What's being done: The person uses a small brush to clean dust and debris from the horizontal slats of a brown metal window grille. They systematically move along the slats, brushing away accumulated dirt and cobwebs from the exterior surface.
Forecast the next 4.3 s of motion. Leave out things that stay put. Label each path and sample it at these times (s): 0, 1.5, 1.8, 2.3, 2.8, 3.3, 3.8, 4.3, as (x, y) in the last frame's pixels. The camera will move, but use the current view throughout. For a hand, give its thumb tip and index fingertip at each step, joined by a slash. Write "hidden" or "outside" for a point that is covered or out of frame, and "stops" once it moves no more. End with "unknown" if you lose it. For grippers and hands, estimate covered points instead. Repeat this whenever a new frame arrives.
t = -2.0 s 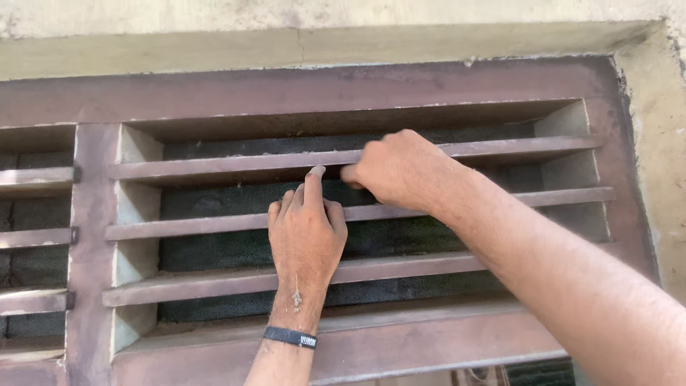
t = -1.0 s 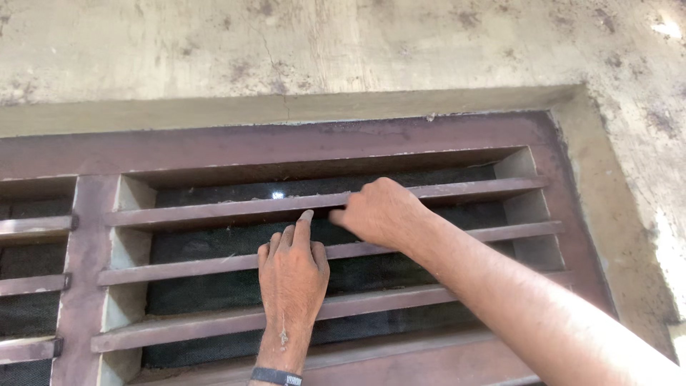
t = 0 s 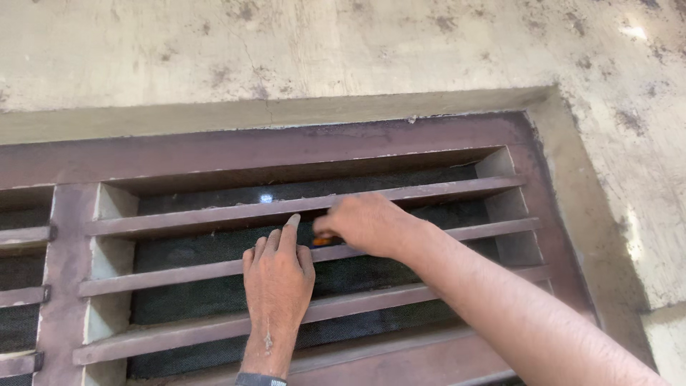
small orange-handled paintbrush: (322, 239) (430, 209) (385, 213) (379, 218) (374, 224) (394, 240) (423, 262) (385, 258)
left hand: (300, 247)/(292, 219) (353, 239)/(340, 218) (354, 238)/(339, 216) (350, 241)/(339, 216) (348, 241)/(334, 221) (346, 242)/(335, 224) (348, 244)/(340, 223) (343, 247)/(341, 228)
right hand: (343, 231)/(333, 231) (463, 203)/(443, 202) (415, 213)/(394, 210) (389, 219)/(385, 220) (386, 217)/(381, 218) (411, 214)/(407, 214) (440, 266)/(430, 256) (415, 273)/(408, 264)

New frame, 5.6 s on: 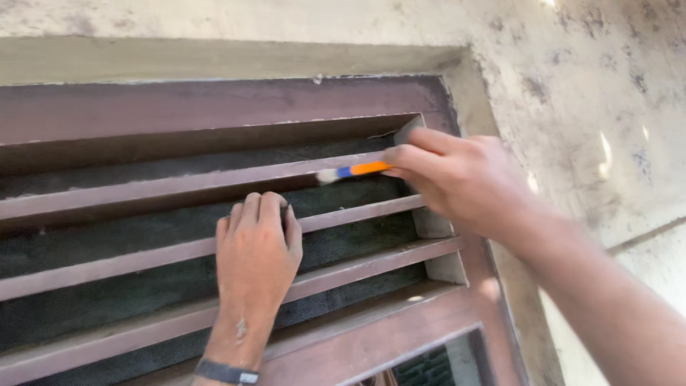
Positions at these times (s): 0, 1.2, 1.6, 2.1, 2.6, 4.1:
small orange-handled paintbrush: (364, 168) (354, 201) (378, 186) (349, 188) hidden hidden
left hand: (291, 214)/(281, 211) (326, 211)/(315, 217) (326, 210)/(315, 219) (324, 214)/(314, 222) (323, 212)/(312, 222) (361, 197)/(352, 192)
right hand: (400, 166)/(393, 162) (374, 196)/(363, 194) (398, 186)/(380, 183) (381, 184)/(354, 180) (398, 187)/(391, 184) (403, 175)/(394, 176)

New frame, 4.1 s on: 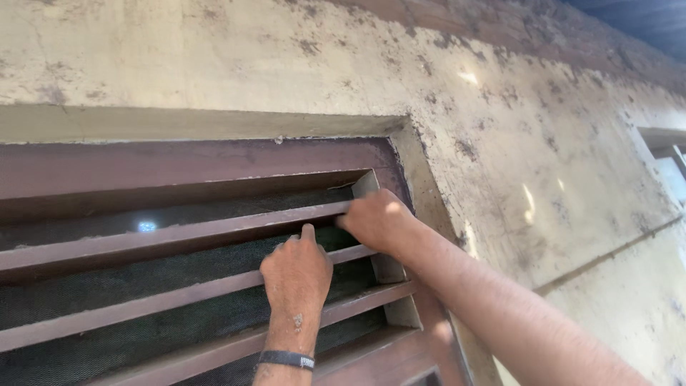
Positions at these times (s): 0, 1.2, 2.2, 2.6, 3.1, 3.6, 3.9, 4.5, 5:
small orange-handled paintbrush: hidden hidden (330, 239) (266, 259) (123, 290) outside outside outside outside
left hand: (315, 247)/(307, 242) (316, 248)/(304, 232) (313, 255)/(306, 238) (15, 331)/(5, 315) outside outside outside outside outside
right hand: (354, 226)/(346, 227) (361, 237)/(346, 229) (336, 237)/(328, 230) (261, 249)/(263, 250) (109, 276)/(117, 277) outside outside outside outside

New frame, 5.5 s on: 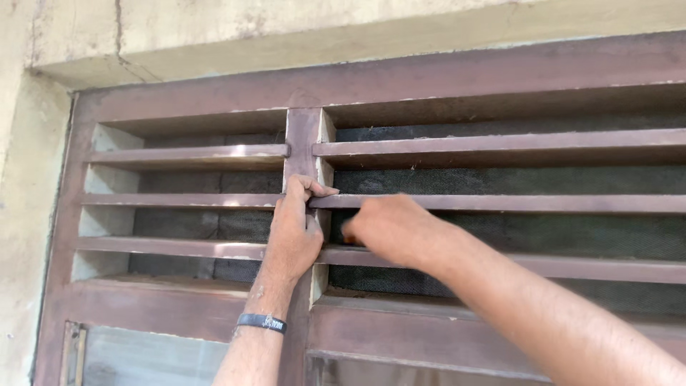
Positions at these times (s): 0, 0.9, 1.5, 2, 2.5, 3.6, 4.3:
small orange-handled paintbrush: (348, 238) (343, 273) (352, 264) (361, 255) (434, 161) hidden hidden
left hand: (305, 217)/(317, 189) (311, 219)/(321, 191) (312, 270)/(318, 249) (314, 276)/(321, 244) (355, 232)/(356, 186) (357, 183)/(344, 152) (371, 172)/(361, 140)
right hand: (361, 235)/(349, 235) (367, 298)/(346, 274) (366, 304)/(355, 291) (391, 263)/(369, 248) (456, 177)/(448, 170) (381, 133)/(382, 133) (430, 121)/(433, 122)

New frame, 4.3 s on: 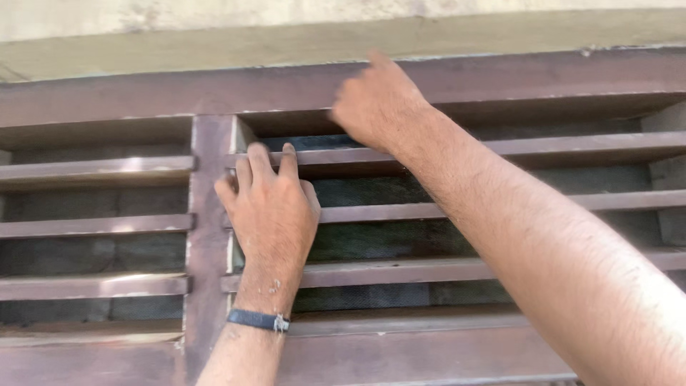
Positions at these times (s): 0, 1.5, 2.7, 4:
small orange-handled paintbrush: hidden (342, 127) (329, 142) (417, 116)
left hand: (295, 185)/(283, 149) (312, 148)/(301, 123) (310, 146)/(298, 122) (362, 143)/(357, 137)
right hand: (356, 131)/(358, 131) (369, 123)/(357, 124) (349, 137)/(342, 142) (409, 126)/(417, 119)

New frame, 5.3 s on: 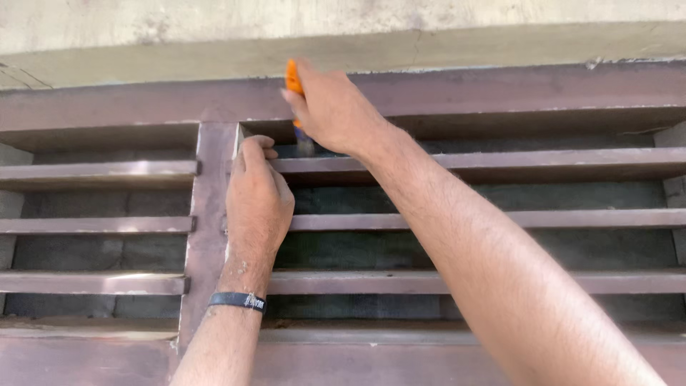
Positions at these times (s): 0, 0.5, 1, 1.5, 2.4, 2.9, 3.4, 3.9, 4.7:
small orange-handled paintbrush: (297, 107) (278, 106) (291, 114) (323, 119) (353, 108) (409, 119) (445, 114) (454, 114) (473, 107)
left hand: (267, 168)/(268, 145) (270, 176)/(267, 145) (270, 172)/(274, 148) (276, 175)/(288, 157) (332, 175)/(328, 145) (382, 185)/(391, 156) (437, 181)/(444, 149) (450, 183)/(456, 149) (457, 181)/(462, 150)
right hand: (286, 93)/(298, 92) (268, 89)/(284, 93) (270, 98)/(284, 92) (310, 99)/(323, 98) (345, 99)/(358, 95) (398, 106)/(413, 103) (428, 98)/(440, 94) (439, 103)/(447, 98) (461, 105)/(471, 96)

